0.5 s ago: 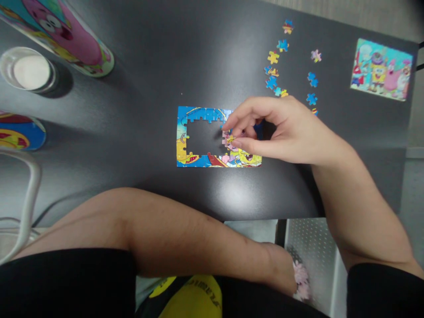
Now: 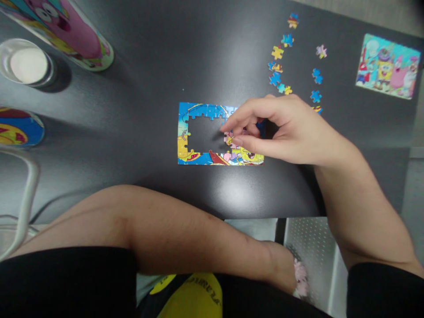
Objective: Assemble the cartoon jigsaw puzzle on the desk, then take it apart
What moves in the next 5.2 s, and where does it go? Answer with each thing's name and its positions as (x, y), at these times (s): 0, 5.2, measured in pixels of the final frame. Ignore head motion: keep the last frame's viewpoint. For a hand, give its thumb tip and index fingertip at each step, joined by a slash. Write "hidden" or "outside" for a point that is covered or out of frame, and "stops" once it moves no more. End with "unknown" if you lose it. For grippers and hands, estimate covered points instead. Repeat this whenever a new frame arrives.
yellow and pink puzzle piece: (230, 139) (219, 143)
pink puzzle piece: (321, 51) (283, 82)
left hand: (287, 293)/(275, 287) (267, 278)/(260, 280)
right hand: (230, 148)/(220, 139) (270, 84)/(286, 82)

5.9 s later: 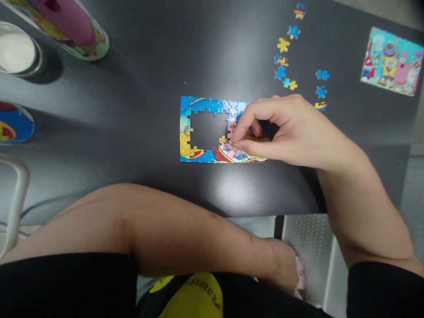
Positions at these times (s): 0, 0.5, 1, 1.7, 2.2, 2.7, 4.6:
pink, blue and orange puzzle piece: (305, 104) (305, 104) (305, 104) (305, 104) (305, 104) (305, 104) (251, 122)
right hand: (231, 156)/(237, 148) (236, 144)/(239, 146) (227, 139)/(234, 136) (227, 133)/(229, 126) (255, 86)/(259, 94) (310, 74)/(324, 75) (245, 138)/(242, 123)

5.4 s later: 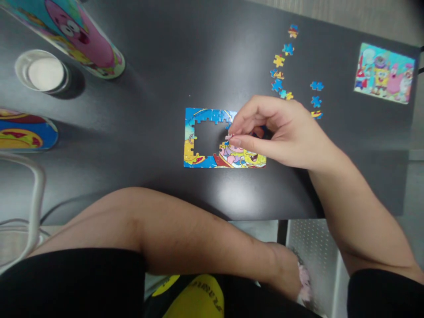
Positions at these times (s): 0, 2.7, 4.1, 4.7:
pink, blue and orange puzzle piece: (229, 136) (240, 119) (239, 126) (240, 128)
right hand: (224, 152)/(233, 139) (246, 113)/(246, 105) (246, 131)/(242, 129) (240, 136)/(235, 131)

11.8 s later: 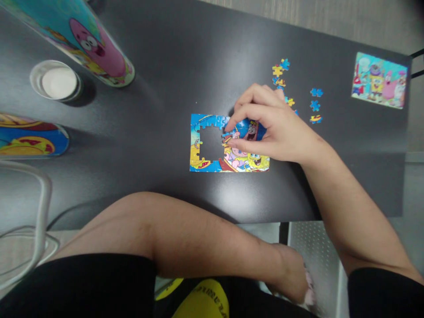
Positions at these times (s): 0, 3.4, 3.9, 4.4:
blue puzzle piece with yellow stripe: (280, 83) (268, 85) (275, 92) (255, 110)
left hand: (277, 286)/(287, 294) (276, 280)/(264, 274) unknown
right hand: (232, 139)/(226, 133) (276, 89)/(270, 87) (275, 95)/(278, 86) (252, 122)/(262, 102)

